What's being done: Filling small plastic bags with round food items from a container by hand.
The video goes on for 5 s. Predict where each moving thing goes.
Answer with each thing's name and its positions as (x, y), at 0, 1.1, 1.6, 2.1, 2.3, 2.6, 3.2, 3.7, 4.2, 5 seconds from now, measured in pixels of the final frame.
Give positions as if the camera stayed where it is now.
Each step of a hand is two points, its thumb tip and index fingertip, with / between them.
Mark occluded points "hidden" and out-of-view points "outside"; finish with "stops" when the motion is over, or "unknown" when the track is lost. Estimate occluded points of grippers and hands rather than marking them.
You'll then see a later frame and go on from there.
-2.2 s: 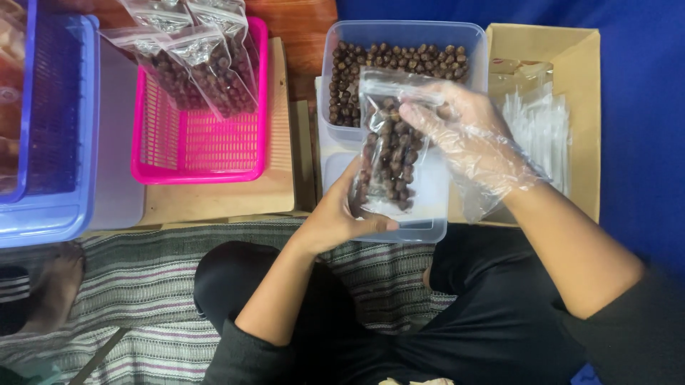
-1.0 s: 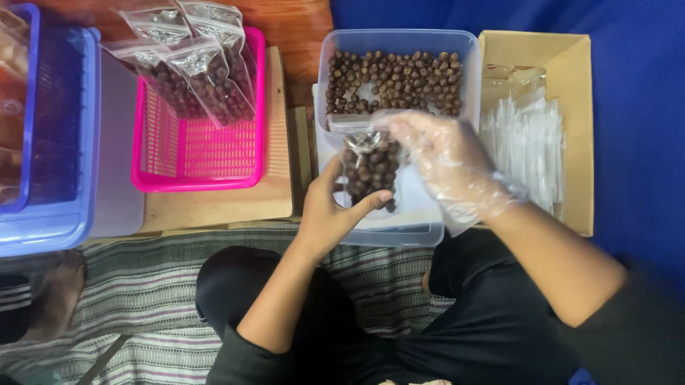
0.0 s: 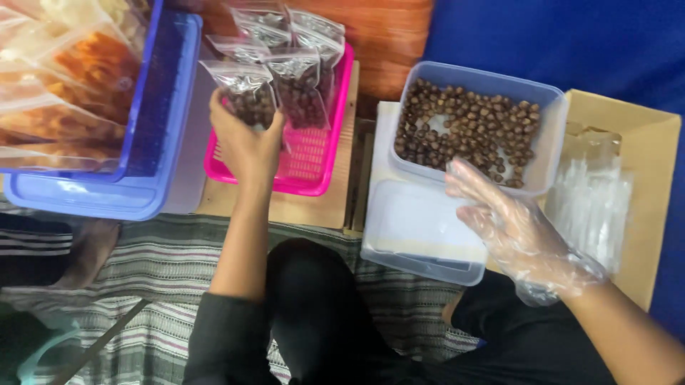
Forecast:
filled zip bag of brown balls: (248, 98) (252, 100) (278, 156) stops
filled zip bag of brown balls: (300, 91) (300, 91) (306, 126) (308, 104) (315, 84) (312, 85) (298, 84) (291, 90) stops
left hand: (280, 113)/(220, 87) (289, 118)/(212, 87) (324, 153)/(286, 136) (327, 133)/(287, 94) (333, 113)/(290, 75) (323, 112)/(287, 80) (330, 118)/(299, 93) (327, 127)/(307, 115) (357, 137)/(339, 126) (474, 204)/(469, 198)
right hand: (461, 212)/(454, 160) (464, 234)/(452, 196) (464, 240)/(450, 204) (465, 241)/(452, 205) (464, 242)/(451, 205) (468, 245)/(454, 206) (464, 245)/(451, 208) (470, 247)/(455, 209) (499, 255)/(486, 216) (538, 241)/(528, 237)

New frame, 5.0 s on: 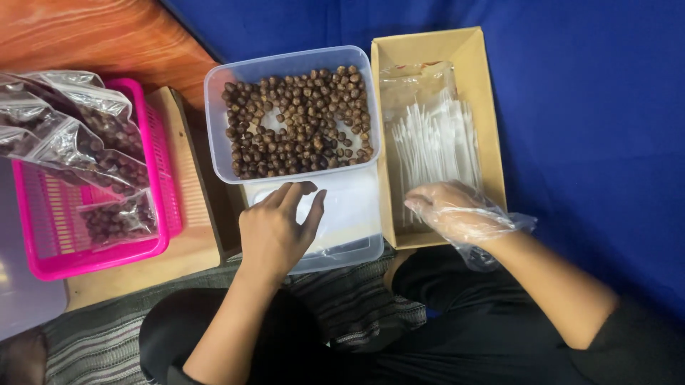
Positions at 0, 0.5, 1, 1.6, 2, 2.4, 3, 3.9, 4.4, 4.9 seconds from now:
clear zip bag: hidden hidden (381, 170) (309, 223) (298, 264) (299, 266) (311, 260) (282, 222) (287, 207) (294, 201)
left hand: (319, 196)/(312, 193) (359, 198)/(345, 184) (394, 306)/(361, 165) (341, 290)/(234, 220) (346, 291)/(274, 243) (344, 302)/(270, 238) (344, 280)/(295, 217) (312, 242)/(261, 192) (318, 228)/(264, 176) (321, 225)/(271, 175)
right hand: (410, 201)/(408, 195) (423, 194)/(429, 200) (424, 195)/(418, 208) (349, 228)/(351, 241) (317, 250)/(351, 276) (327, 270)/(328, 280) (296, 271)/(302, 213) (323, 147)/(324, 124) (316, 160)/(320, 134) (324, 121)/(329, 120)

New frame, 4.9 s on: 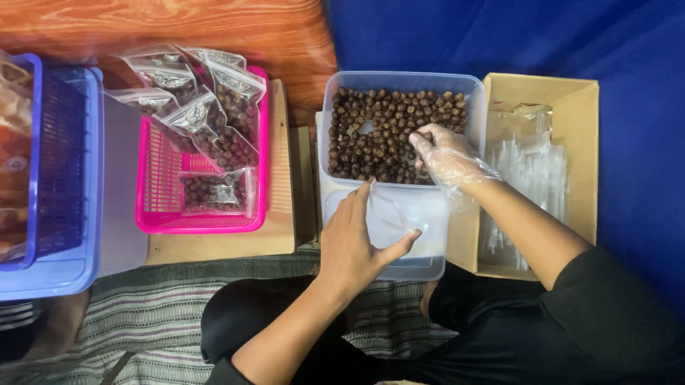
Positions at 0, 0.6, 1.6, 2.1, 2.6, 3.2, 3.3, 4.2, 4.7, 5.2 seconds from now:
clear zip bag: (390, 211) (393, 211) (397, 220) (394, 239) (397, 248) (398, 248) (398, 245) (392, 245) stops
handful of brown balls: (424, 147) (431, 146) (423, 191) hidden hidden (408, 218) hidden hidden hidden (410, 237)
left hand: (413, 238)/(371, 182) (417, 237)/(373, 182) (425, 243)/(386, 182) (425, 265)/(387, 201) (430, 277)/(393, 213) (429, 275)/(393, 213) (429, 274)/(392, 208) (421, 268)/(383, 201) stops
right hand: (409, 139)/(411, 139) (424, 120)/(419, 130) (397, 189)/(404, 197) (402, 212)/(387, 197) (380, 223)/(376, 216) (386, 219)/(381, 212) (397, 207)/(389, 203) (398, 248)/(386, 224) (408, 229)/(387, 224) (400, 248)/(386, 228)

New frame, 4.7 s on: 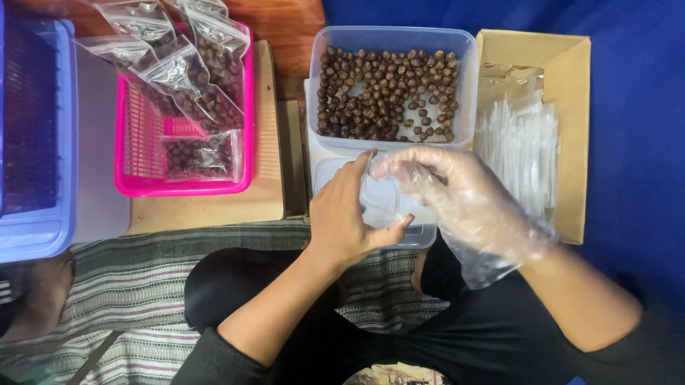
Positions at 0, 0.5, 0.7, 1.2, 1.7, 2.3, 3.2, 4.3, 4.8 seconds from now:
handful of brown balls: hidden (400, 181) (404, 180) (416, 178) (386, 193) hidden hidden hidden hidden
left hand: (410, 217)/(369, 156) (410, 222)/(373, 156) (413, 220)/(375, 157) (413, 220)/(374, 162) (410, 235)/(376, 164) (404, 236)/(379, 170) (411, 228)/(377, 160) (402, 232)/(368, 164) (398, 222)/(363, 158)
right hand: (397, 170)/(376, 171) (389, 192)/(375, 174) (402, 172)/(376, 160) (384, 184)/(367, 159) (378, 210)/(363, 142) (386, 230)/(359, 132) (422, 128)/(424, 111) (385, 135)/(397, 135) (396, 100)/(398, 114)

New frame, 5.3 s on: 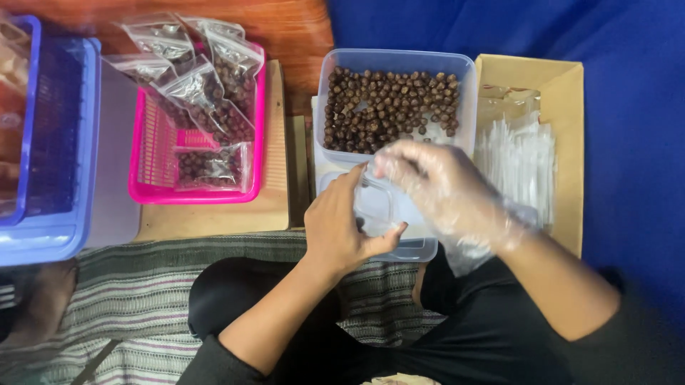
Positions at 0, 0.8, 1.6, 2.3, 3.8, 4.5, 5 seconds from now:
clear zip bag: (374, 206) (374, 228) (377, 229) (369, 224) (375, 217) (376, 217) (373, 206)
handful of brown balls: (412, 168) (383, 203) (374, 213) (368, 219) hidden hidden hidden
left hand: (403, 232)/(364, 167) (408, 244)/(372, 178) (412, 254)/(380, 201) (395, 265)/(371, 197) (406, 249)/(372, 177) (407, 250)/(375, 176) (403, 229)/(369, 168)
right hand: (379, 159)/(376, 177) (362, 211)/(368, 202) (353, 203)/(352, 190) (361, 258)/(336, 189) (382, 149)/(386, 127) (392, 125)/(393, 138) (384, 106)/(381, 138)

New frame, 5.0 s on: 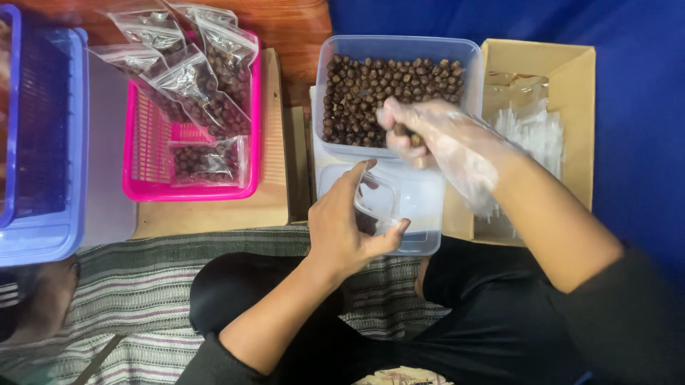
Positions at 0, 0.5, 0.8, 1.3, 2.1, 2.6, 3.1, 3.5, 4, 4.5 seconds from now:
clear zip bag: (376, 202) (378, 210) (375, 217) (376, 223) (373, 221) (362, 208) (367, 208) (367, 207) stops
handful of brown balls: (408, 134) hidden hidden hidden (367, 215) (359, 202) (364, 205) (363, 204) (358, 206) (357, 202)
left hand: (406, 226)/(371, 163) (410, 233)/(373, 175) (408, 228)/(372, 177) (410, 241)/(382, 193) (403, 237)/(365, 202) (393, 223)/(360, 179) (397, 230)/(363, 168) (400, 230)/(361, 164) (395, 234)/(357, 168) (393, 224)/(354, 164)
right hand: (386, 97)/(382, 130) (366, 169)/(368, 180) (368, 199)/(361, 182) (365, 202)/(343, 178) (414, 266)/(335, 184) (417, 252)/(344, 167) (396, 217)/(382, 204) (420, 138)/(412, 128) (404, 150)/(394, 142) (407, 114)/(391, 106)

